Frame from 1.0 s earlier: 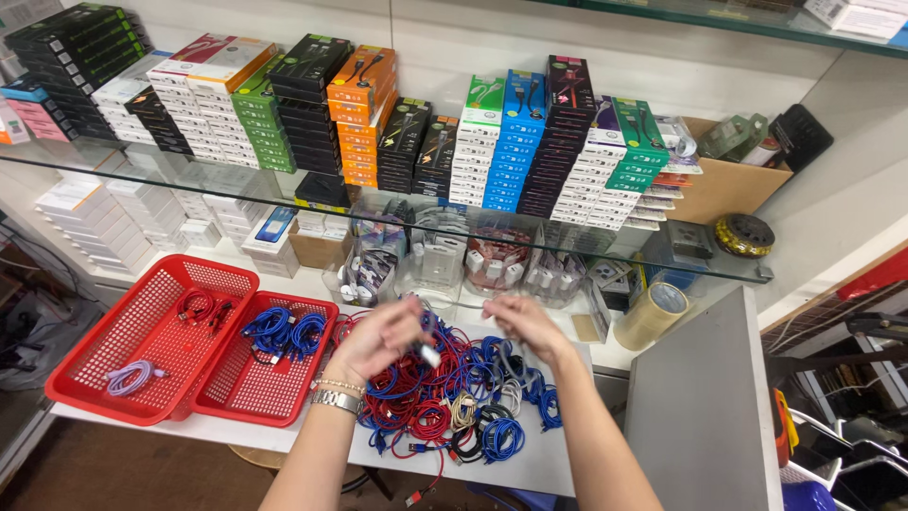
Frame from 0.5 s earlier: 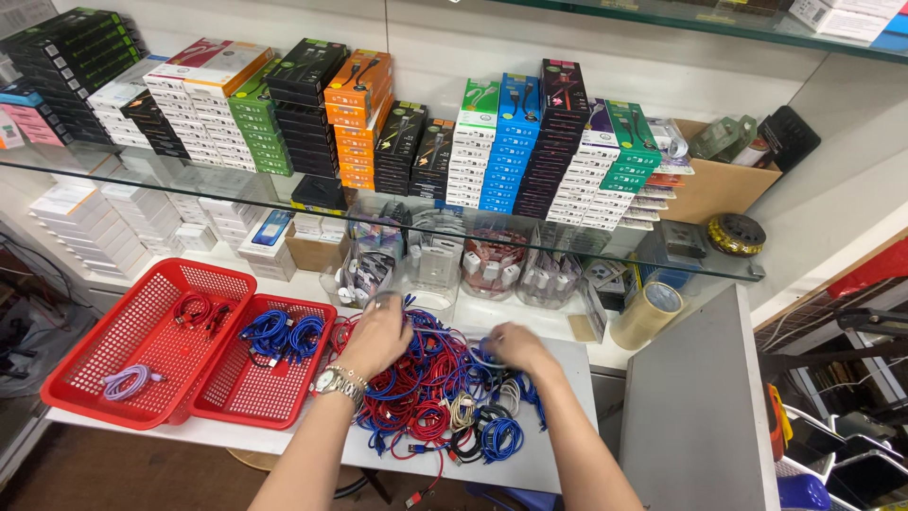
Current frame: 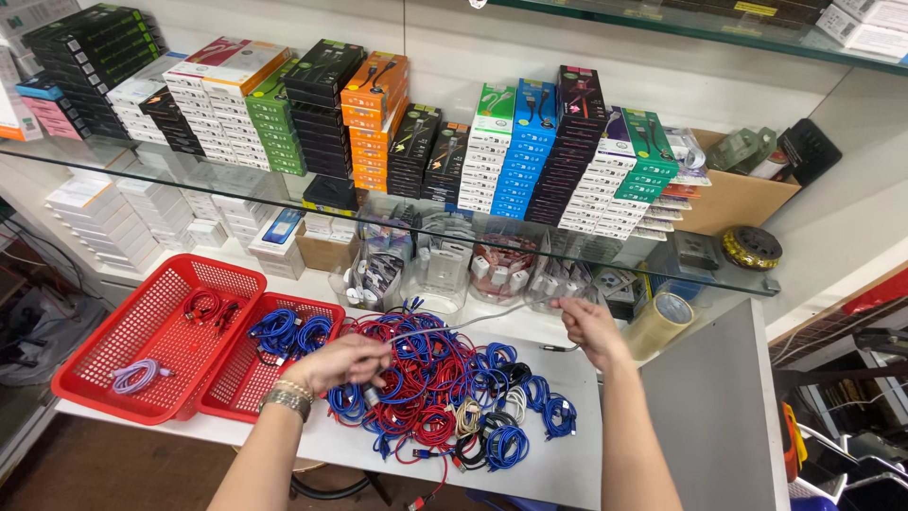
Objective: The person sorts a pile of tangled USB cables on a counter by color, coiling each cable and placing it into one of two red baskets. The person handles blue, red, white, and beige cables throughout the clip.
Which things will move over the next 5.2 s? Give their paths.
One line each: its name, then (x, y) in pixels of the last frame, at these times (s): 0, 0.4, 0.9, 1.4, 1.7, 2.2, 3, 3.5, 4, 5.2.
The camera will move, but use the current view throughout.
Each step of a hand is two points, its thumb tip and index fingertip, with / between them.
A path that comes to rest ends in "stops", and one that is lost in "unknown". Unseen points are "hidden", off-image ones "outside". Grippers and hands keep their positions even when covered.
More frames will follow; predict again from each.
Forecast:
grey braided USB cable: (457, 325) (377, 302) (432, 357) (412, 298) (443, 338) (439, 331) (445, 338) (447, 329) (406, 318) (187, 384)
left hand: (381, 345)/(379, 367) (332, 266)/(345, 256) (431, 347)/(421, 379) (418, 299)/(415, 309) (438, 329)/(438, 344) (437, 325)/(437, 331) (443, 330)/(446, 332) (435, 328)/(434, 321) (400, 322)/(399, 312) (161, 384)/(163, 383)
right hand: (563, 303)/(553, 306) (447, 393)/(454, 402) (505, 297)/(494, 303) (420, 359)/(415, 374) (461, 299)/(452, 308) (462, 311)/(450, 311) (462, 336)/(449, 333) (448, 334)/(445, 317) (420, 321)/(419, 308) (208, 380)/(205, 375)

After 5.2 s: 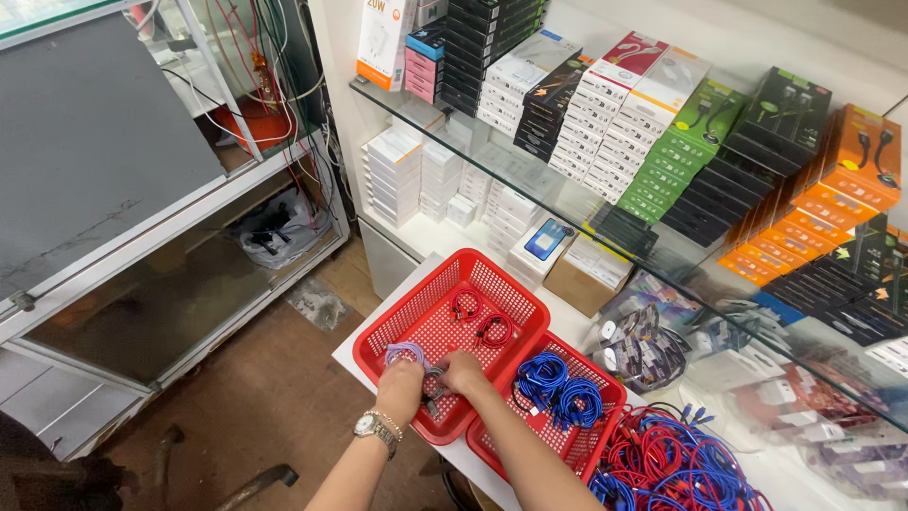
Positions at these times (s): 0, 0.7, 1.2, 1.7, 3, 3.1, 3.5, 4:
left hand: (416, 379)/(418, 378) (471, 360)/(466, 358) (617, 409)/(615, 401) (724, 495)/(712, 485) outside outside (770, 460)/(782, 468) (794, 483)/(791, 472)
right hand: (440, 382)/(436, 372) (474, 353)/(475, 346) (616, 401)/(614, 395) (783, 508)/(780, 496) outside outside outside outside

